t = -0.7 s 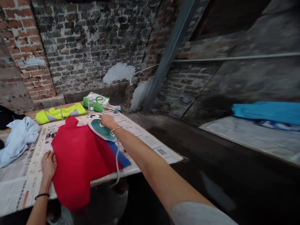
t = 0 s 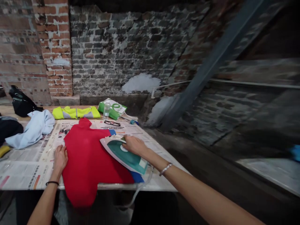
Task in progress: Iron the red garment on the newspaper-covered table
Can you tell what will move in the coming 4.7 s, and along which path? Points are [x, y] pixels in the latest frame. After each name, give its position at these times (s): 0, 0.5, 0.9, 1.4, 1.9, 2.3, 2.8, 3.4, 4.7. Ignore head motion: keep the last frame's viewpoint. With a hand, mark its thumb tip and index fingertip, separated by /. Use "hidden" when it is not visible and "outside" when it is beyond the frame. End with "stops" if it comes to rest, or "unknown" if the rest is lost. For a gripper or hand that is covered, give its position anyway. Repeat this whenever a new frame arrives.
teal and white steam iron: [125, 154] [114, 145] [113, 157] [91, 148] [112, 163] [118, 162] [108, 160] [118, 143] [105, 132]
left hand: [64, 151]/[66, 148] [65, 153]/[67, 149] [66, 153]/[68, 150] [65, 153]/[68, 149] [65, 153]/[68, 149] [64, 153]/[67, 149] [64, 151]/[67, 148] [64, 151]/[66, 148] [65, 145]/[63, 140]
right hand: [123, 144]/[124, 141] [114, 135]/[114, 133] [113, 150]/[110, 147] [91, 138]/[90, 137] [113, 154]/[109, 152] [121, 154]/[113, 153] [110, 152]/[106, 148] [119, 135]/[116, 133] [105, 127]/[103, 124]

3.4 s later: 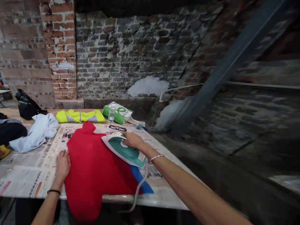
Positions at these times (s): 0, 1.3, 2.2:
teal and white steam iron: [124, 150] [110, 138] [117, 150]
left hand: [67, 156]/[69, 153] [68, 150]/[67, 144] [85, 150]/[81, 141]
right hand: [125, 142]/[122, 139] [110, 132]/[108, 130] [120, 142]/[118, 140]

